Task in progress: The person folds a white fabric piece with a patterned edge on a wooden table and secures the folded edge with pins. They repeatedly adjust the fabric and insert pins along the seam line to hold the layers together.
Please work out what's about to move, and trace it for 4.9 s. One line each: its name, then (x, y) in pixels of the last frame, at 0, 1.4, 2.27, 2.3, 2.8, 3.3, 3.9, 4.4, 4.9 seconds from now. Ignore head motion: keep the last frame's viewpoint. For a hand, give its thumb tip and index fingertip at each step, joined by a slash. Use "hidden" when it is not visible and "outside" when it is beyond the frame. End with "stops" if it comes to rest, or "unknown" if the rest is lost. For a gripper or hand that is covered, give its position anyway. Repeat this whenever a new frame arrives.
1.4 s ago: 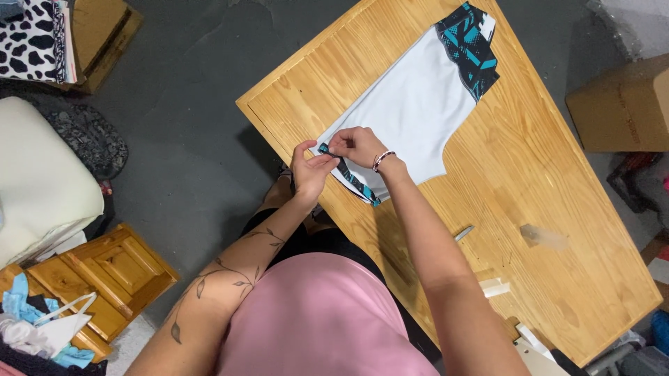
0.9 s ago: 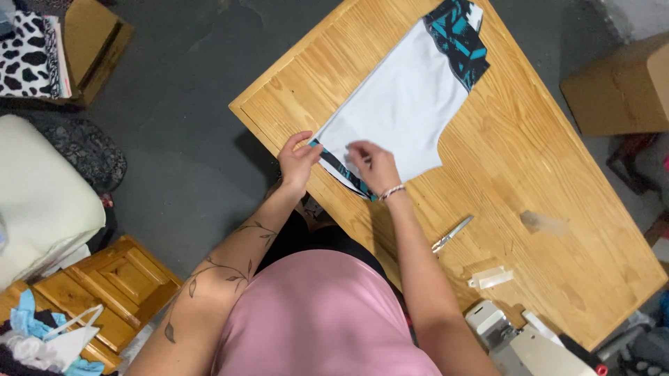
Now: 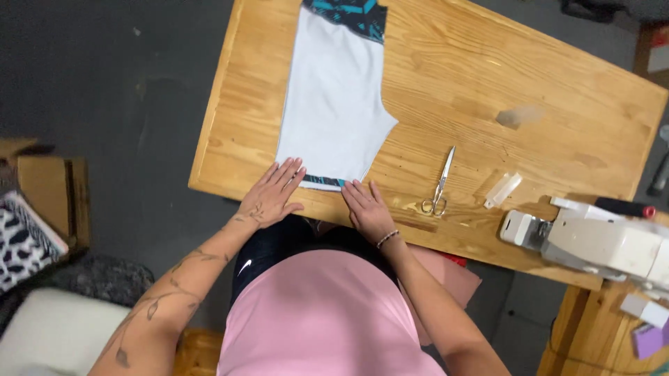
left hand: (305, 208)/(306, 170) (292, 113)/(291, 122) (283, 115)/(284, 126) (283, 115)/(284, 126) (282, 110)/(282, 124) (302, 190)/(300, 182) (335, 194)/(334, 192) (340, 189)/(336, 186) (341, 174)/(344, 175)
right hand: (350, 207)/(340, 189) (327, 163)/(342, 144) (362, 150)/(364, 154) (363, 150)/(364, 154) (368, 148)/(373, 142) (342, 197)/(346, 188) (345, 194)/(349, 188) (339, 197)/(358, 189) (346, 186)/(356, 182)

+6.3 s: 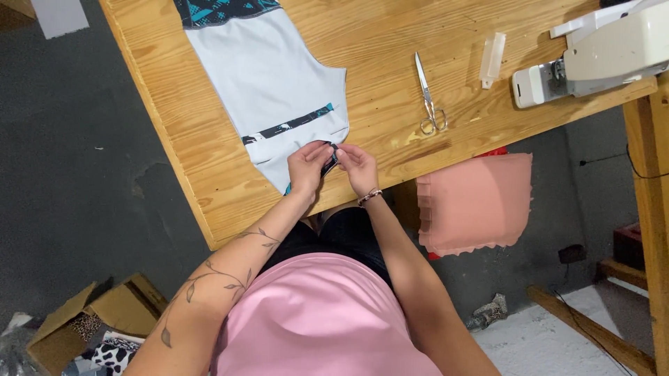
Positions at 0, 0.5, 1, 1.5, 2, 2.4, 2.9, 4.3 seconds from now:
left hand: (333, 149)/(322, 141) (336, 147)/(324, 142) (338, 145)/(330, 140) (336, 147)/(328, 139) (342, 149)/(331, 139) (347, 149)/(333, 138) (346, 149)/(332, 137) (342, 154)/(335, 137)
right hand: (338, 151)/(337, 144) (337, 150)/(341, 143) (396, 102)/(399, 92) (435, 77)/(440, 71) (378, 110)/(379, 101) (348, 139)/(349, 133) (345, 144)/(347, 140) (343, 157)/(343, 148)

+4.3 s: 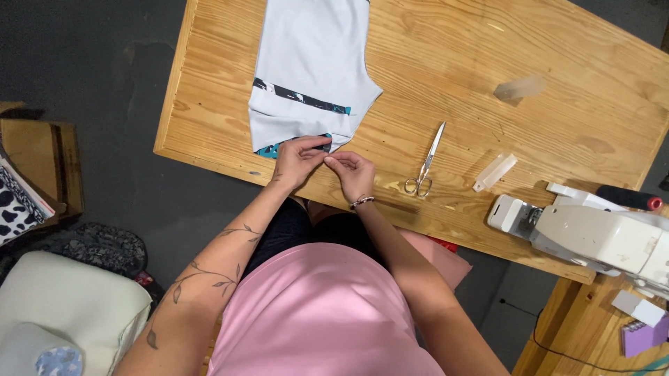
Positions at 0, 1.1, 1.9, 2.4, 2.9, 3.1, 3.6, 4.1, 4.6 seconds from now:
white shorts with teal and black patterned trim: (314, 61) (315, 61) (316, 65) (318, 60) (316, 47) (314, 41) stops
left hand: (325, 155)/(329, 137) (331, 153)/(319, 133) (323, 144)/(317, 139) (327, 143)/(325, 137) (329, 127)/(333, 120) (325, 125)/(333, 118) (320, 132)/(327, 124) (321, 130)/(324, 119) (320, 138)/(324, 122)
right hand: (324, 158)/(329, 151) (330, 161)/(334, 156) (333, 161)/(335, 156) (333, 163)/(332, 160) (298, 141)/(322, 150) (303, 133)/(323, 142) (306, 139)/(322, 150) (320, 145)/(331, 162) (334, 155)/(326, 155)

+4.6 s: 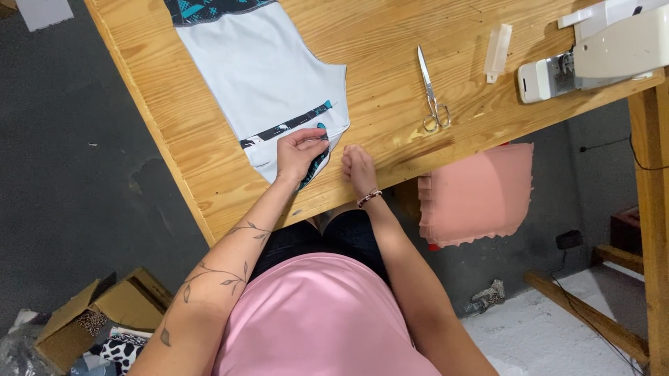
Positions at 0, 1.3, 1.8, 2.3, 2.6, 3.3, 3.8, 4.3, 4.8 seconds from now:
left hand: (329, 146)/(322, 130) (330, 148)/(328, 131) (330, 150)/(334, 133) (328, 137)/(324, 131) (327, 137)/(326, 137) (335, 144)/(333, 137) (302, 171)/(301, 165) (278, 196)/(275, 185) (265, 170)/(270, 170)
right hand: (350, 149)/(344, 154) (329, 152)/(333, 147) (330, 149)/(335, 145) (332, 150)/(351, 147) (333, 148)/(353, 148) (332, 149)/(356, 141) (349, 158)/(352, 152) stops

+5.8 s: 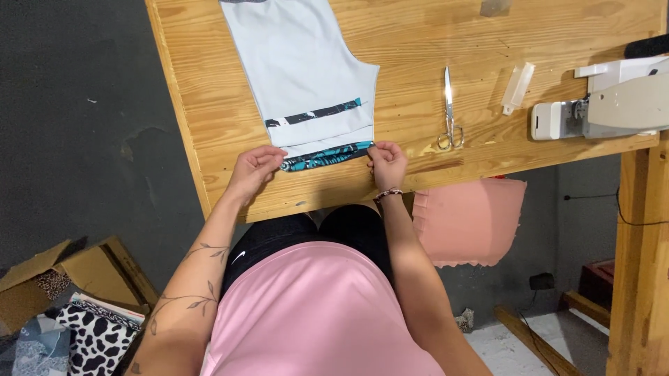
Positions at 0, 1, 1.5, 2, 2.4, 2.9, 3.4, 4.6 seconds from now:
left hand: (283, 159)/(284, 151) (280, 163)/(283, 156) (286, 180)/(287, 177) (332, 171)/(329, 170) (324, 171)/(322, 167) (322, 168)/(319, 170) (324, 166)/(326, 167) (330, 165)/(328, 166)
right hand: (370, 148)/(375, 146) (372, 155)/(376, 155) (370, 159)/(376, 158) (365, 166)/(365, 154) (329, 161)/(317, 153) (337, 159)/(325, 151) (364, 167)/(352, 164) (380, 159)/(377, 152)

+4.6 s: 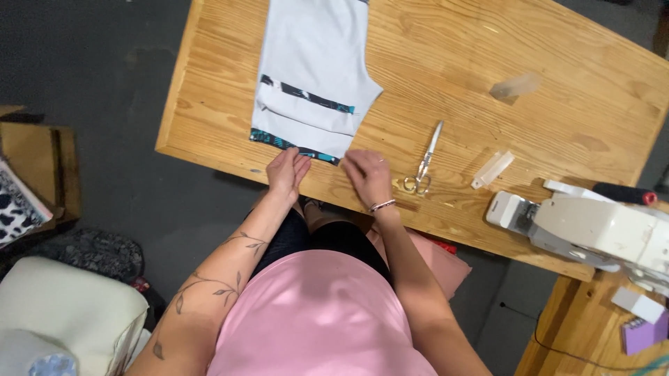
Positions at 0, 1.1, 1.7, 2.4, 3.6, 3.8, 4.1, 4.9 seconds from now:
left hand: (298, 147)/(296, 149) (299, 152)/(298, 150) (297, 152)/(298, 150) (298, 153)/(299, 152) (302, 151)/(304, 149) (278, 148)/(277, 142) (261, 149)/(264, 132) (263, 143)/(262, 135)
right hand: (343, 163)/(343, 156) (419, 128)/(418, 124) (321, 162)/(319, 156) (316, 158)/(315, 153) (312, 152)/(311, 149) (313, 152)/(312, 151) (312, 153)/(311, 152) (316, 146)/(317, 147)

